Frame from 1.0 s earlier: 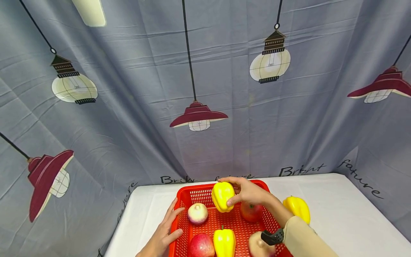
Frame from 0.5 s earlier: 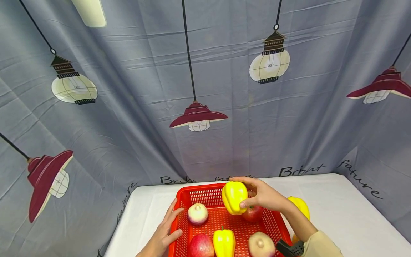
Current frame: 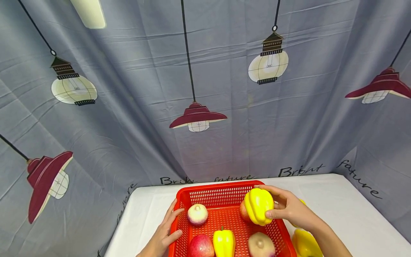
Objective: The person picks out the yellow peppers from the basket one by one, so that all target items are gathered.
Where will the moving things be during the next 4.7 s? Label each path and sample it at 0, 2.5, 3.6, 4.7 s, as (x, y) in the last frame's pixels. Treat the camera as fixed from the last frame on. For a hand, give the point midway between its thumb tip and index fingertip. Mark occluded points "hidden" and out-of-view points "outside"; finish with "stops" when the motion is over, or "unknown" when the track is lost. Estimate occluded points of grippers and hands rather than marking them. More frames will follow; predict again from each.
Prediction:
yellow bell pepper: (259, 206) hidden (331, 246) (331, 247)

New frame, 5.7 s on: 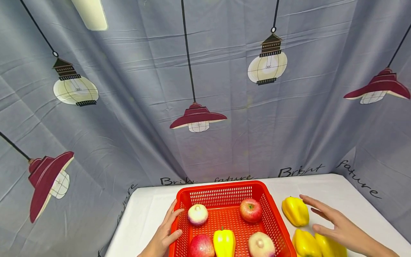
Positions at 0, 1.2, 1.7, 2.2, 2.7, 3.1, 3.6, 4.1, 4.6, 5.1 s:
right hand: (310, 211) (271, 215) (262, 224) (249, 226) (242, 227) (239, 229) (234, 236) (228, 238) stops

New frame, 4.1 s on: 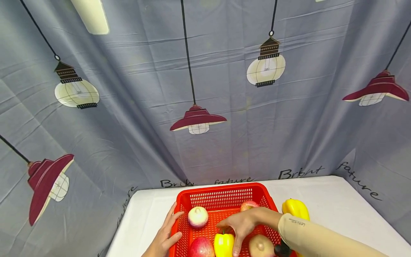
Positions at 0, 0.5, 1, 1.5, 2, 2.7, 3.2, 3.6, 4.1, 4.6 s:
yellow bell pepper: (223, 246) (223, 246) (223, 246) (222, 246) (225, 242) (226, 238) (229, 236) (231, 236) (245, 229) (265, 225)
right hand: (228, 241) (226, 243) (226, 244) (226, 251) (226, 244) (228, 237) (230, 232) (233, 230) (248, 223) (271, 219)

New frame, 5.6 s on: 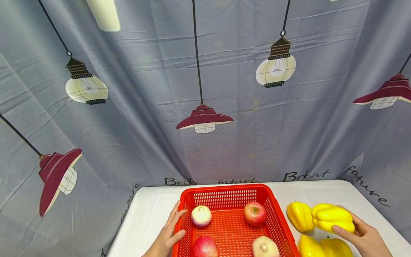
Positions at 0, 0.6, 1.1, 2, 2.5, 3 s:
yellow bell pepper: (333, 218) (342, 223) (337, 227) (330, 221) stops
right hand: (341, 216) (353, 222) (348, 229) (348, 224) (350, 224) unknown

